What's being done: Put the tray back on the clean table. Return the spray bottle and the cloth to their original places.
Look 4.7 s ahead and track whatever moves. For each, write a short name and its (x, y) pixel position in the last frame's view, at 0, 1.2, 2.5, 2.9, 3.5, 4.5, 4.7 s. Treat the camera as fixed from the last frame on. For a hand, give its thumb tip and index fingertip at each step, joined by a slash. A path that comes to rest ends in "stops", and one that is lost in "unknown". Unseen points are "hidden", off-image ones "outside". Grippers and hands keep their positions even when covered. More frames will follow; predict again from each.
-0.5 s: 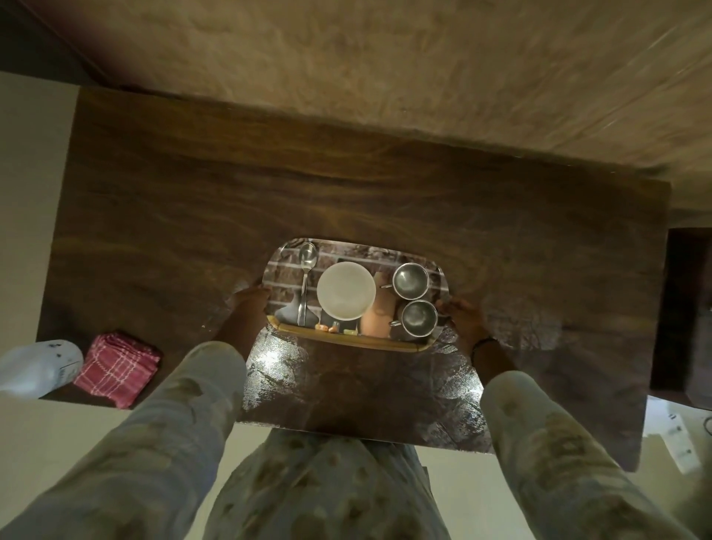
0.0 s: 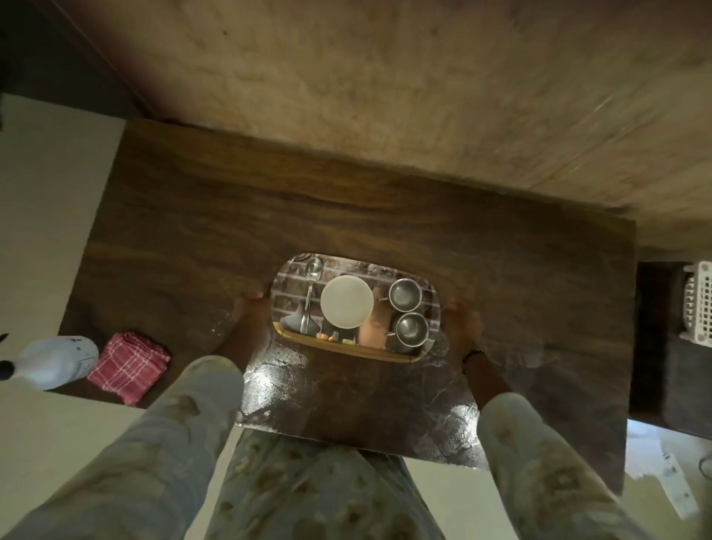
white spray bottle with black nozzle: (50, 362) (50, 362) (66, 380) (200, 409) (568, 449) outside outside
red checked cloth: (129, 366) (129, 366) (149, 371) (284, 396) (652, 463) outside outside
left hand: (271, 300)/(272, 300) (11, 433)/outside (46, 383)/(30, 358) (196, 422)/(172, 379) (639, 481)/(632, 409) outside outside
right hand: (447, 307)/(440, 309) (146, 378)/(156, 365) (132, 376)/(147, 363) (283, 397)/(291, 372) (677, 477)/(656, 443) outside outside

